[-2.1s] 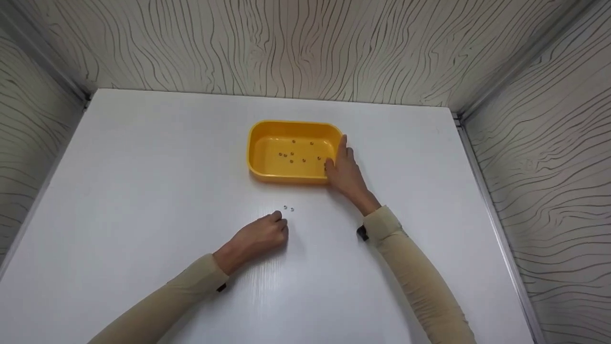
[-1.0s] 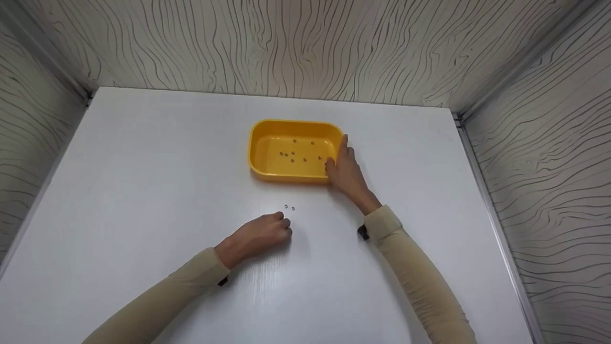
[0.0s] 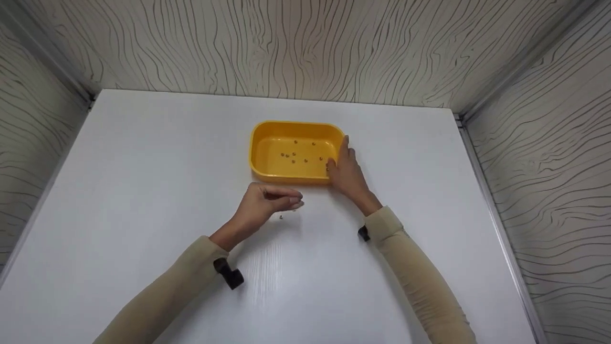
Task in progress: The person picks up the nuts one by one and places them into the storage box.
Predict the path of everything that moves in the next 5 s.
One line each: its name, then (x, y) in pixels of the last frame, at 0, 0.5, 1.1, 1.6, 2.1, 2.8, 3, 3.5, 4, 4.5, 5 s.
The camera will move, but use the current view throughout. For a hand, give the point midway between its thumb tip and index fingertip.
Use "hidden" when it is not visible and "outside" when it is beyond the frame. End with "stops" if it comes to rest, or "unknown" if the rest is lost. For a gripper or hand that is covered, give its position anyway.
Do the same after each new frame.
small metal nut: (302, 202) (290, 167) (282, 143) (289, 139) (290, 146) (292, 155) stops
left hand: (306, 206) (294, 172) (286, 147) (293, 142) (295, 143) (300, 189) (297, 210) (287, 222) (282, 228) stops

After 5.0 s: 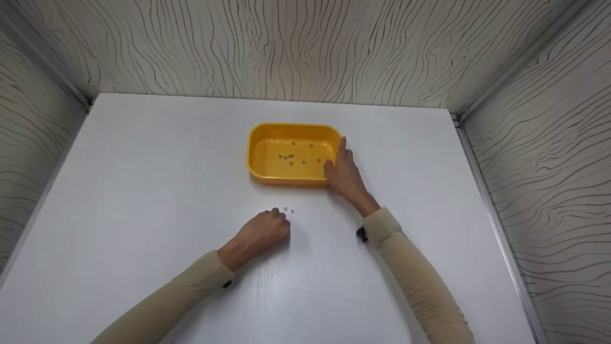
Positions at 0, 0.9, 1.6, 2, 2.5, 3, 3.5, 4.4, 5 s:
small metal nut: hidden hidden (296, 207) (291, 173) (297, 154) (297, 142) (286, 143) stops
left hand: (285, 233) (284, 235) (303, 220) (298, 181) (304, 160) (301, 145) (291, 146) (295, 158) (300, 210)

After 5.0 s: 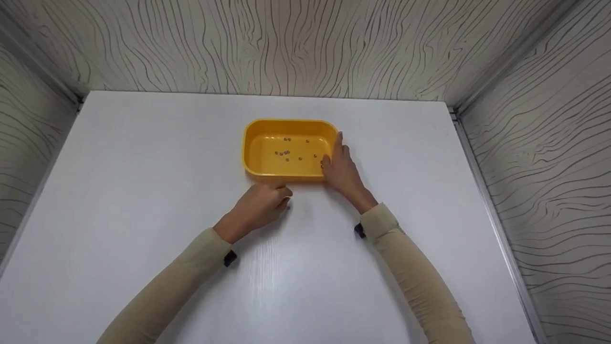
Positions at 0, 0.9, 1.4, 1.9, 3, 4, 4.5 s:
small metal nut: hidden hidden hidden hidden (285, 211) (291, 165) (291, 145)
left hand: (297, 207) (286, 215) (285, 219) (285, 219) (292, 222) (297, 173) (297, 150)

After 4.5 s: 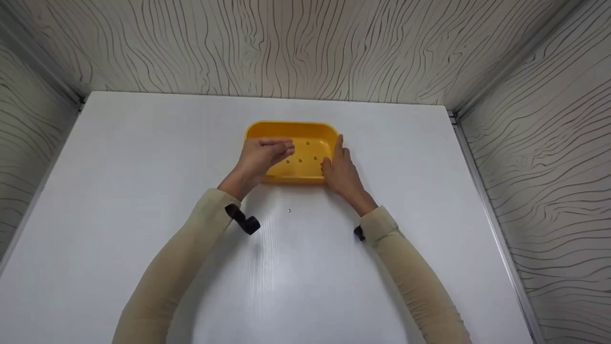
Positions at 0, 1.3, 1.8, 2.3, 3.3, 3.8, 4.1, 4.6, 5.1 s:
small metal nut: (292, 147) (283, 140) (278, 141) (273, 141) stops
left hand: (298, 152) (288, 142) (289, 151) (299, 200) (293, 224) (291, 226) (291, 227) (290, 227) (300, 221)

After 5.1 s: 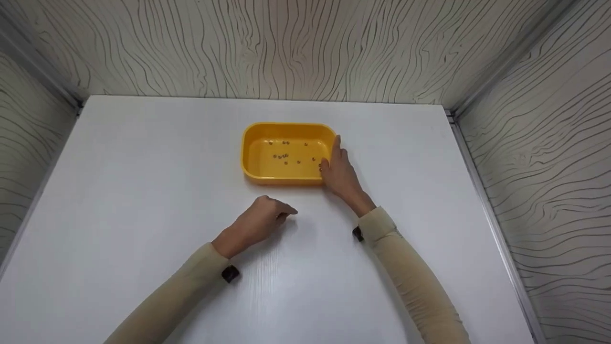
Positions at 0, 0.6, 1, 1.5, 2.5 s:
small metal nut: (295, 213) (293, 172) (287, 152) (285, 142) (285, 152)
left hand: (298, 223) (299, 181) (292, 158) (290, 147) (288, 148)

